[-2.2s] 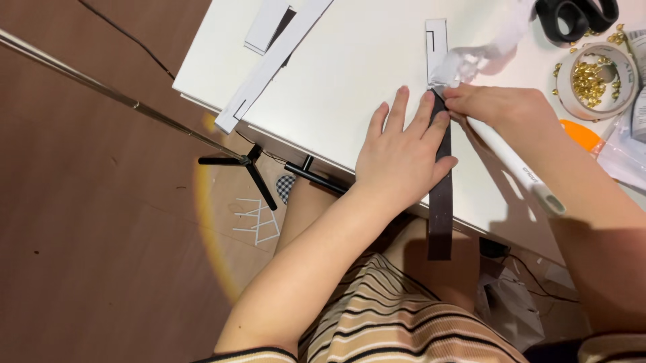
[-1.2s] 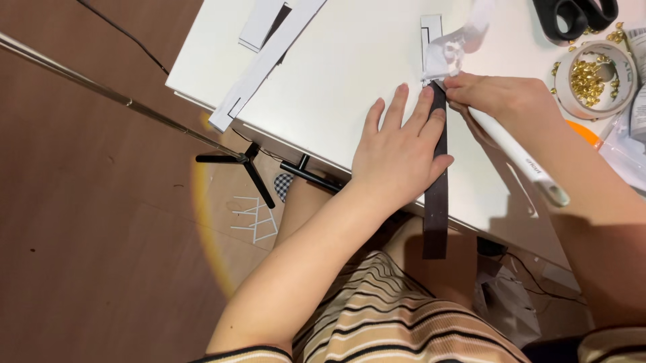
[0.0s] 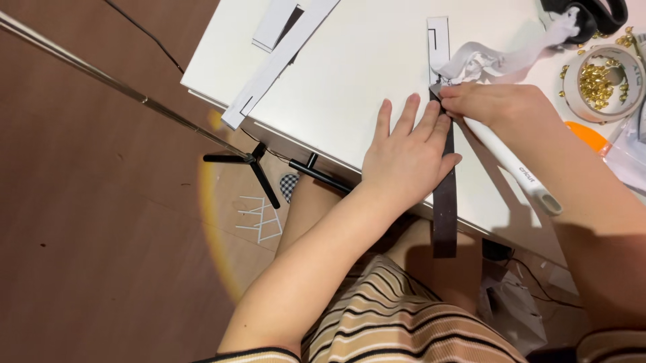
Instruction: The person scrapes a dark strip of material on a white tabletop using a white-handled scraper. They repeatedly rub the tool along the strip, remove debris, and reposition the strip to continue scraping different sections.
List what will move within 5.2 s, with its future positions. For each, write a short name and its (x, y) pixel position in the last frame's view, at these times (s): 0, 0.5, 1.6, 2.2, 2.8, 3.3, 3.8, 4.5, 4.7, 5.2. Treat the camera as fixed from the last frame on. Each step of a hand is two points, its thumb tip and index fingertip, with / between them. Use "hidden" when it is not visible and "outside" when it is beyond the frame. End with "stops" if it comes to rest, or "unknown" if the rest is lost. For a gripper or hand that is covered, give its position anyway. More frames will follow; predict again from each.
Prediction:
white-handled scraper: (497, 147) (534, 105) (548, 18) (592, 85) (506, 146) (491, 134) (558, 86) (486, 117) (480, 112) (492, 88)
long dark strip: (446, 143) (445, 144) (443, 142) (438, 154) (440, 148) (441, 149) (441, 147) (445, 140) (446, 138) (445, 135)
crumpled white backing paper: (500, 58) (494, 43) (503, 6) (513, 8) (492, 58) (484, 57) (502, 25) (500, 10) (496, 4) outside
left hand: (458, 159)/(444, 114) (455, 157)/(442, 113) (450, 156)/(439, 120) (435, 135)/(447, 100) (461, 131)/(453, 64) (465, 124)/(443, 71) (441, 101)/(442, 68) (442, 105)/(430, 69) (438, 103)/(432, 69) (429, 99)/(432, 61)
right hand: (466, 121)/(446, 103) (458, 96)/(453, 86) (480, 45)/(480, 45) (494, 77)/(495, 64) (467, 109)/(459, 103) (463, 90)/(460, 91) (478, 88)/(472, 76) (457, 83)/(454, 79) (454, 77)/(450, 74) (452, 56)/(444, 48)

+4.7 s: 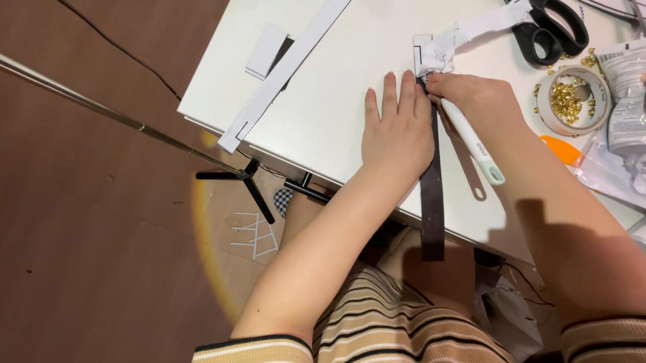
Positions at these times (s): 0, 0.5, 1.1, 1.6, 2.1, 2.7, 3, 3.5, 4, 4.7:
white-handled scraper: (463, 128) (472, 108) (530, 19) (475, 123) (469, 113) (516, 82) (469, 127) (498, 47) (509, 102) (475, 107)
crumpled white backing paper: (471, 30) (469, 19) (473, 20) (479, 29) (464, 19) (476, 23) (480, 34) (453, 25) (485, 28) (451, 20)
left hand: (424, 120)/(416, 89) (415, 118)/(416, 82) (423, 118)/(423, 84) (415, 122)/(424, 86) (414, 122)/(425, 84) (414, 122)/(419, 96) (414, 123)/(420, 97) (412, 121)/(420, 99) (420, 126)/(430, 81) (423, 124)/(432, 83)
right hand: (437, 97)/(434, 94) (434, 79)/(426, 71) (459, 54)/(461, 51) (447, 98)/(435, 88) (441, 84)/(430, 71) (444, 83)/(441, 74) (450, 105)/(430, 91) (434, 59)/(433, 54) (452, 91)/(447, 80) (453, 80)/(438, 67)

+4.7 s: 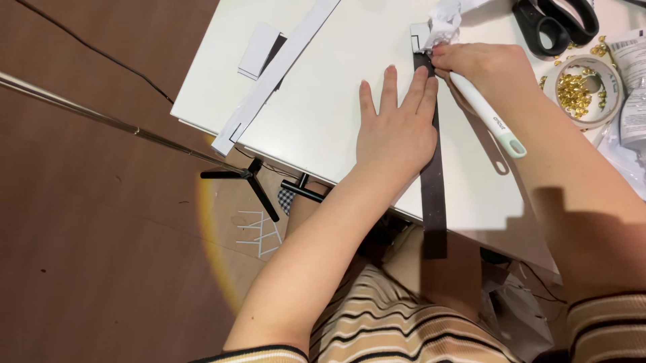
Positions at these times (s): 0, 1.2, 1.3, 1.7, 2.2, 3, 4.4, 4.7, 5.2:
white-handled scraper: (476, 102) (482, 110) (475, 108) (464, 98) outside (478, 104) (495, 83) (478, 76) (484, 86)
crumpled white backing paper: (449, 12) (468, 14) (466, 11) (456, 5) (426, 1) (465, 22) (466, 16) (448, 15) (455, 13)
left hand: (421, 122)/(430, 78) (417, 119)/(424, 90) (418, 120)/(423, 88) (418, 125)/(425, 88) (418, 122)/(423, 99) (446, 137)/(435, 113) (445, 130)/(428, 77) (445, 126)/(427, 75) (445, 124)/(426, 76)
right hand: (453, 75)/(436, 61) (433, 90)/(426, 81) (439, 87)/(426, 78) (438, 76)/(421, 63) (431, 26)/(438, 21) (442, 81)/(428, 70) (445, 70)/(437, 63) (439, 59)/(433, 50) (444, 65)/(434, 56)

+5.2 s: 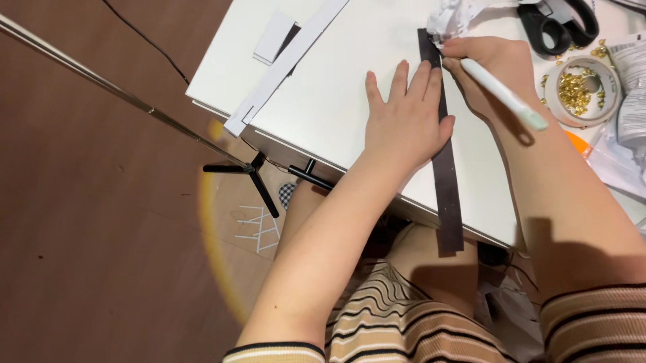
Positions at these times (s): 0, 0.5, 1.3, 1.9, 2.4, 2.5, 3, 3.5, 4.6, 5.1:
white-handled scraper: (490, 82) (507, 42) (544, 58) (548, 174) (551, 173) (556, 174) (610, 137) (609, 132) outside (523, 151)
long dark strip: (442, 146) (441, 146) (438, 147) (389, 104) stops
crumpled white backing paper: (464, 10) (466, 5) (486, 6) (526, 57) (530, 71) (538, 82) (543, 101) (524, 107) (509, 101) (494, 36)
left hand: (451, 118)/(434, 71) (449, 119)/(435, 70) (445, 117)/(436, 65) (475, 90)/(464, 50) (477, 98)/(472, 104) (481, 92)/(478, 100) (532, 112)/(517, 97) (517, 96)/(516, 111) (483, 120)/(468, 108) (459, 66)/(459, 80)
right hand: (452, 60)/(443, 52) (444, 38)/(443, 30) (466, 47)/(469, 38) (492, 135)/(503, 130) (496, 132)/(507, 130) (502, 131)/(514, 129) (557, 110)/(557, 112) (573, 102)/(566, 113) (601, 99)/(596, 104) (508, 119)/(503, 112)

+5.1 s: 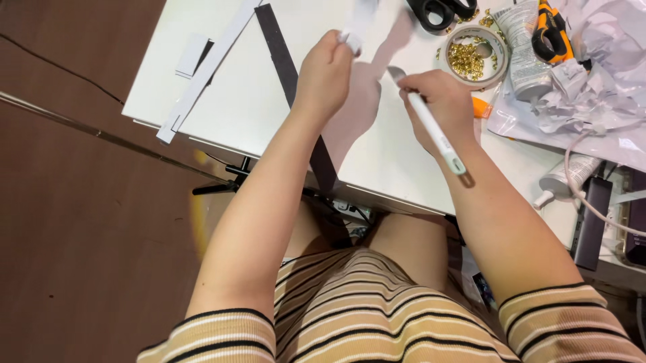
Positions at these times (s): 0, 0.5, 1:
white-handled scraper: (426, 118) (414, 127) (394, 132)
crumpled white backing paper: (360, 20) (368, 69) (384, 82)
left hand: (341, 50)/(345, 63) (348, 61)/(339, 73) (399, 22)/(381, 35)

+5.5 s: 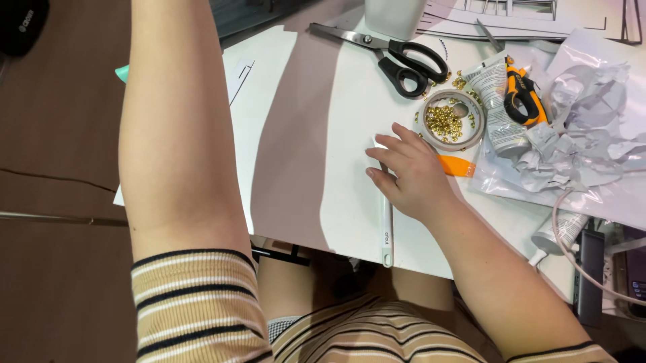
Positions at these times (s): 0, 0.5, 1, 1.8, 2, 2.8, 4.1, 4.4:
white-handled scraper: (386, 207) (386, 207) (386, 207) (383, 190) (396, 175) (452, 184) (416, 325) (430, 316)
long white paper-covered strip: (238, 81) (238, 81) (238, 81) (205, 136) (210, 129) (295, 164) (307, 162) (304, 165)
right hand: (371, 170)/(369, 153) (374, 171)/(362, 158) (392, 179)/(369, 177) (393, 156)/(393, 153) (387, 159)/(393, 151) (386, 177)/(386, 176) (379, 292)/(378, 280) (385, 273)/(386, 273)

